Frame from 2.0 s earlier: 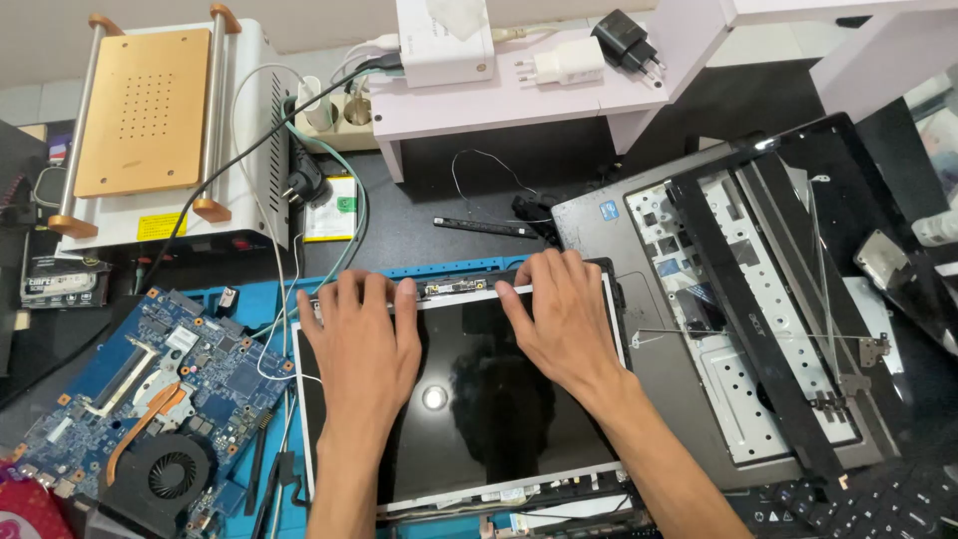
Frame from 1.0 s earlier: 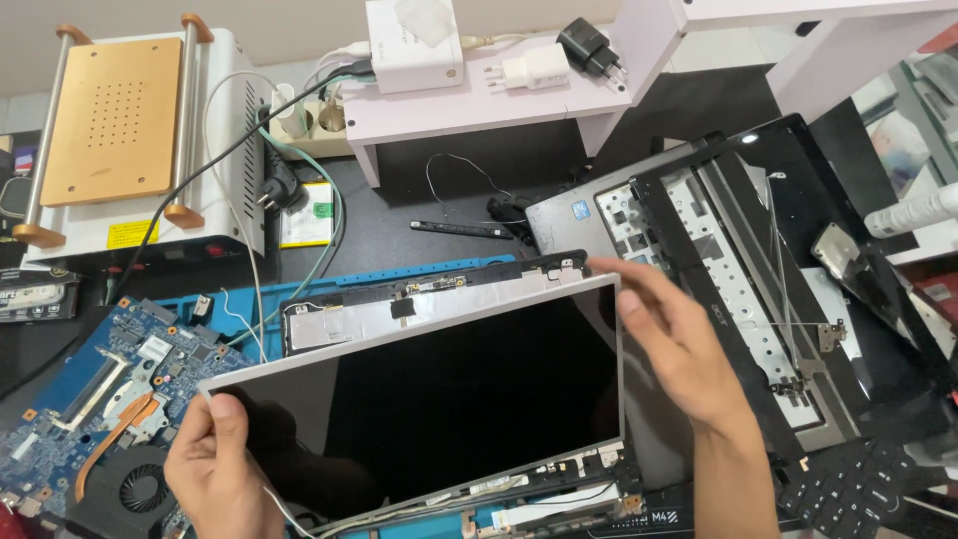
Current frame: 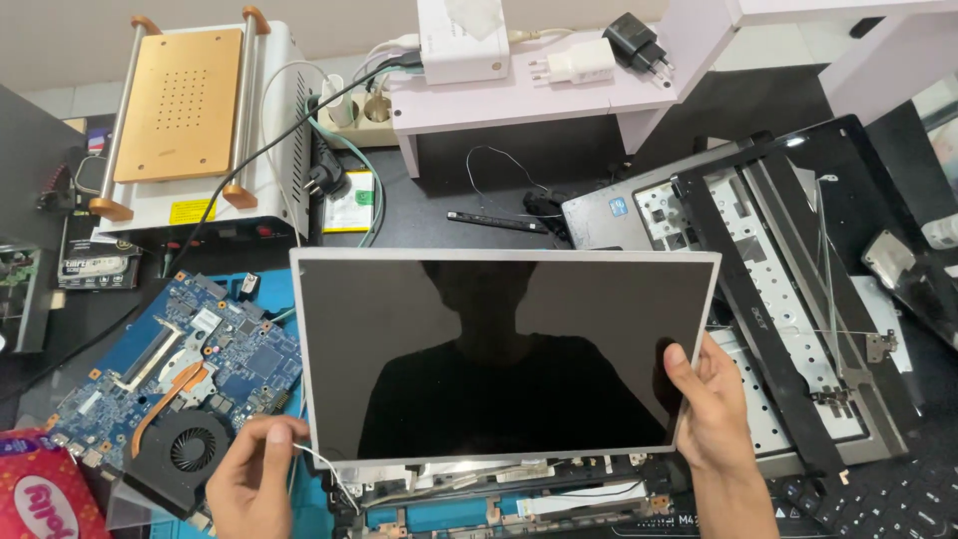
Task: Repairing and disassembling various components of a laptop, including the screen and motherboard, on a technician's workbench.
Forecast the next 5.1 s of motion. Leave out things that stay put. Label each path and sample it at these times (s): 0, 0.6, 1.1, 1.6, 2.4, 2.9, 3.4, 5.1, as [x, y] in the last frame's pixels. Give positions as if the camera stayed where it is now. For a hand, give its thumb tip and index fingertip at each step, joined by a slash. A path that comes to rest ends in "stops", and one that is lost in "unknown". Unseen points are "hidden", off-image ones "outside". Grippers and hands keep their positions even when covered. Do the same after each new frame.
laptop LCD panel: [501, 356] [530, 337] [532, 320] [547, 298] [573, 288] [543, 304] [510, 323] [481, 512]
thin white antenna wire: [322, 461] [303, 446] [272, 457] [264, 457] outside [275, 465] stops
left hand: [284, 430]/[297, 425] [232, 478]/[259, 497] [190, 506]/[202, 527] outside [228, 518]/outside [380, 478]/[374, 456] [511, 470]/[498, 443] unknown
right hand: [672, 348]/[658, 320] [688, 350]/[675, 323] [694, 351]/[679, 326] [720, 352]/[696, 341] [726, 361]/[707, 340] [706, 367]/[687, 353] [677, 377]/[657, 347] outside/[630, 538]

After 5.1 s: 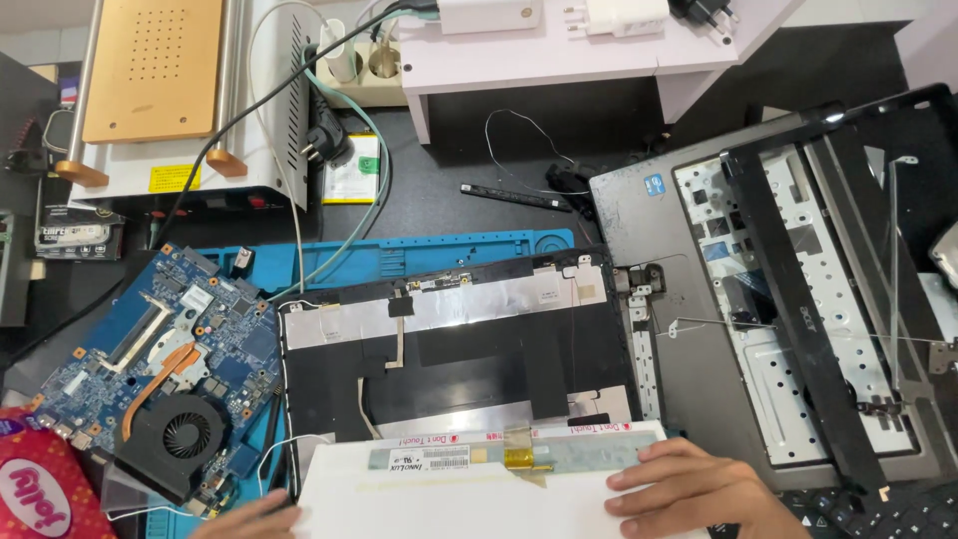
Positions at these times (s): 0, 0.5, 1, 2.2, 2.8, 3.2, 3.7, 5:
laptop LCD panel: [486, 494] [495, 503] [501, 504] [494, 505] [505, 492] [530, 482] [613, 292] hidden
right hand: [673, 535]/[637, 526] outside/[627, 538] outside outside [660, 534]/[634, 529] [689, 450]/[665, 442] [818, 409]/[778, 374] unknown

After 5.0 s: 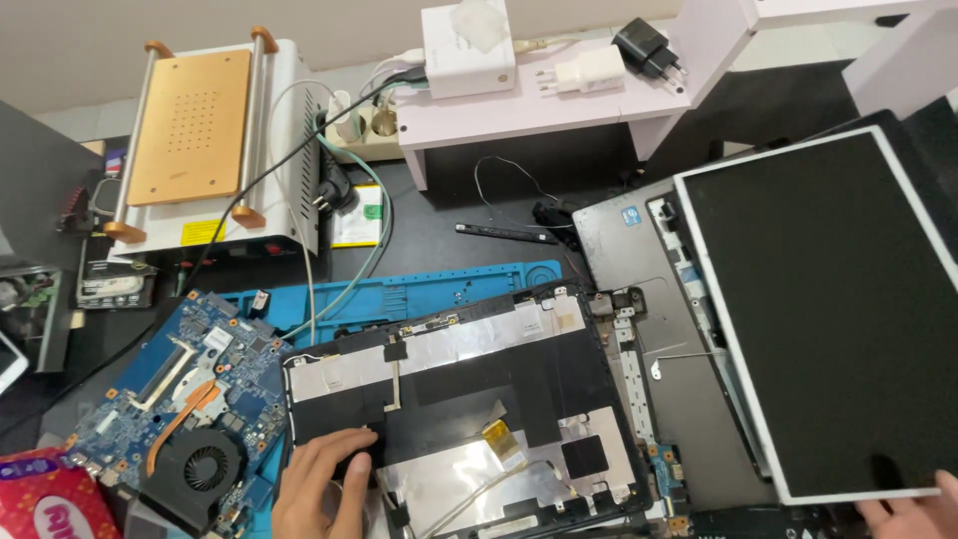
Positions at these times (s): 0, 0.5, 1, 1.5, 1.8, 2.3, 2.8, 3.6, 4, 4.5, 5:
laptop LCD panel: hidden [793, 324] [837, 310] [796, 305] [795, 298] [753, 304] stops
black laptop lid with foil lining: [449, 419] [449, 419] [449, 419] [449, 419] [449, 419] [437, 431] [479, 392] stops
thin white antenna wire: [289, 511] [289, 511] [289, 511] [289, 511] [289, 511] [289, 511] [275, 488] [260, 461] outside [152, 514] [84, 536]
left hand: [364, 454]/[367, 440] [353, 448]/[356, 439] [352, 442]/[355, 436] [366, 457]/[365, 442] [364, 461]/[361, 444] [308, 450]/[267, 431] [336, 402]/[321, 371] [349, 492]/[344, 491] [280, 538]/[300, 533] [245, 492]/[270, 484] [165, 510]/[194, 496]

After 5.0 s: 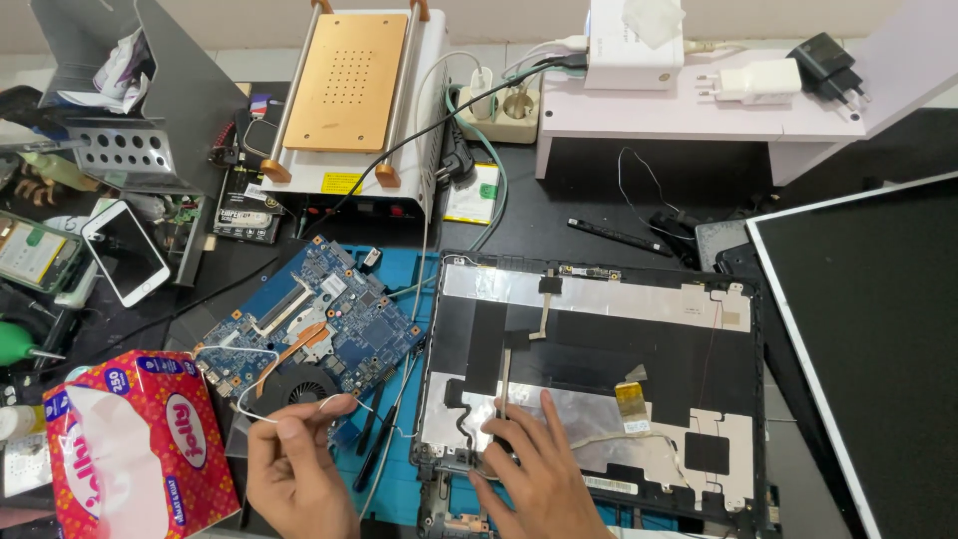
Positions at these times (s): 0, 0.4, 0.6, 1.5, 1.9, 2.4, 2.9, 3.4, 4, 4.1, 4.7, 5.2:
thin white antenna wire: [277, 421] [385, 355] [327, 289] hidden hidden hidden [462, 325] stops
left hand: [287, 418]/[310, 413] [400, 368]/[420, 372] [338, 292]/[360, 294] unknown
right hand: [478, 476]/[492, 469] [467, 476]/[467, 436] [466, 475]/[468, 437] [467, 479]/[469, 438] [467, 479]/[469, 438] [472, 479]/[472, 448] [729, 458]/[755, 415] [729, 505]/[757, 485] outside outside outside outside

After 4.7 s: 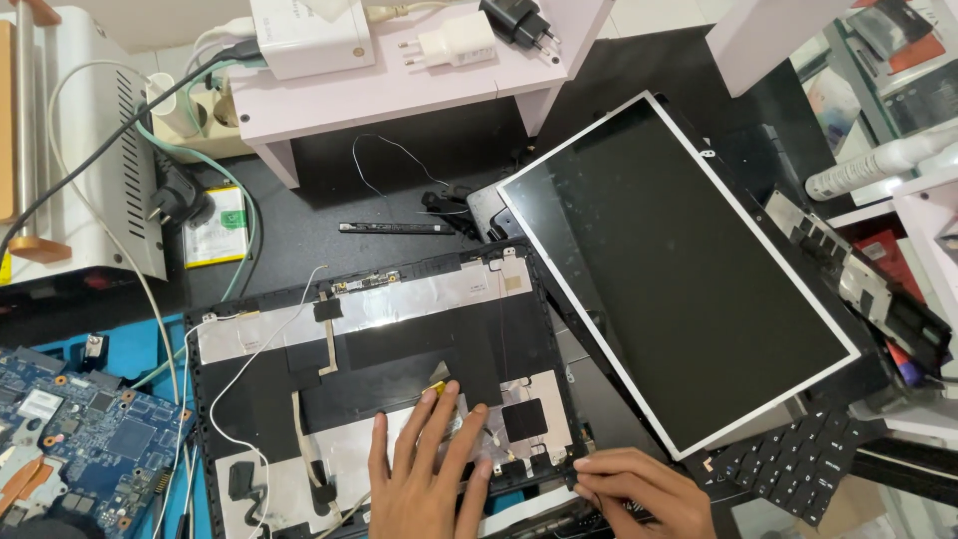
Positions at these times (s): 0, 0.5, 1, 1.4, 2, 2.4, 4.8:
left hand: [483, 464]/[477, 413] [481, 460]/[477, 411] [478, 464]/[474, 413] [482, 464]/[476, 415] [479, 464]/[475, 415] [478, 462]/[473, 414] [441, 489]/[447, 465]
right hand: [587, 487]/[585, 485] [572, 482]/[575, 481] [611, 461]/[613, 465] [623, 460]/[627, 462] [628, 459]/[640, 459] [610, 494]/[616, 477] [489, 523]/[489, 530]

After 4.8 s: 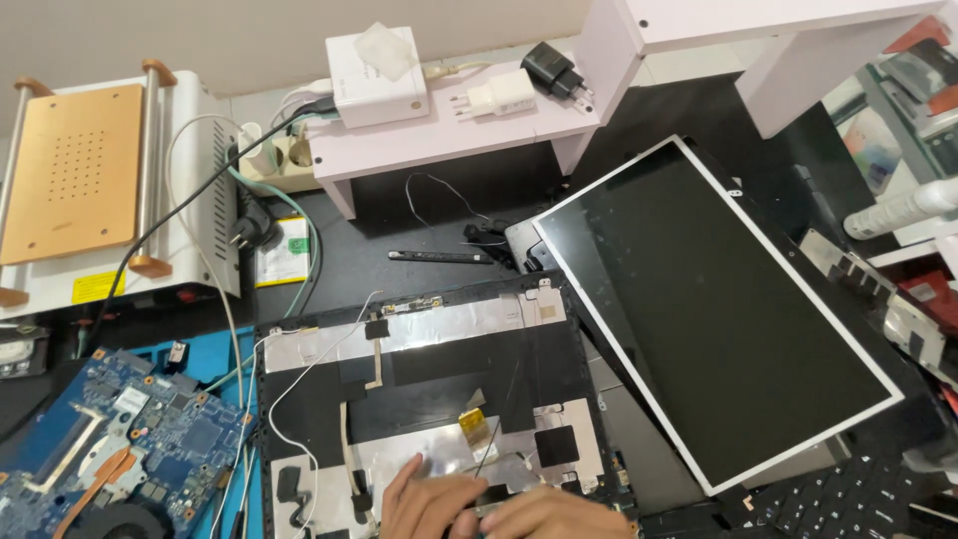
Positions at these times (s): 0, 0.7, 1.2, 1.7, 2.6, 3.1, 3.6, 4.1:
black laptop lid with foil lining: [431, 407] [431, 407] [429, 424] [484, 386] [823, 326] [845, 331] [813, 337] [784, 322]
thin white antenna wire: [277, 401] [277, 401] [277, 401] [277, 401] [673, 455] [609, 356] [675, 321] [626, 308]
left hand: [469, 506]/[474, 483] [298, 535]/[278, 502] [297, 530]/[270, 506] unknown
right hand: [517, 538]/outside [569, 435]/[579, 401] [594, 425]/[631, 363] [683, 428]/[678, 385] [848, 473]/[882, 456] [814, 487]/[876, 463] [809, 481]/[888, 457] [784, 487]/[896, 489]

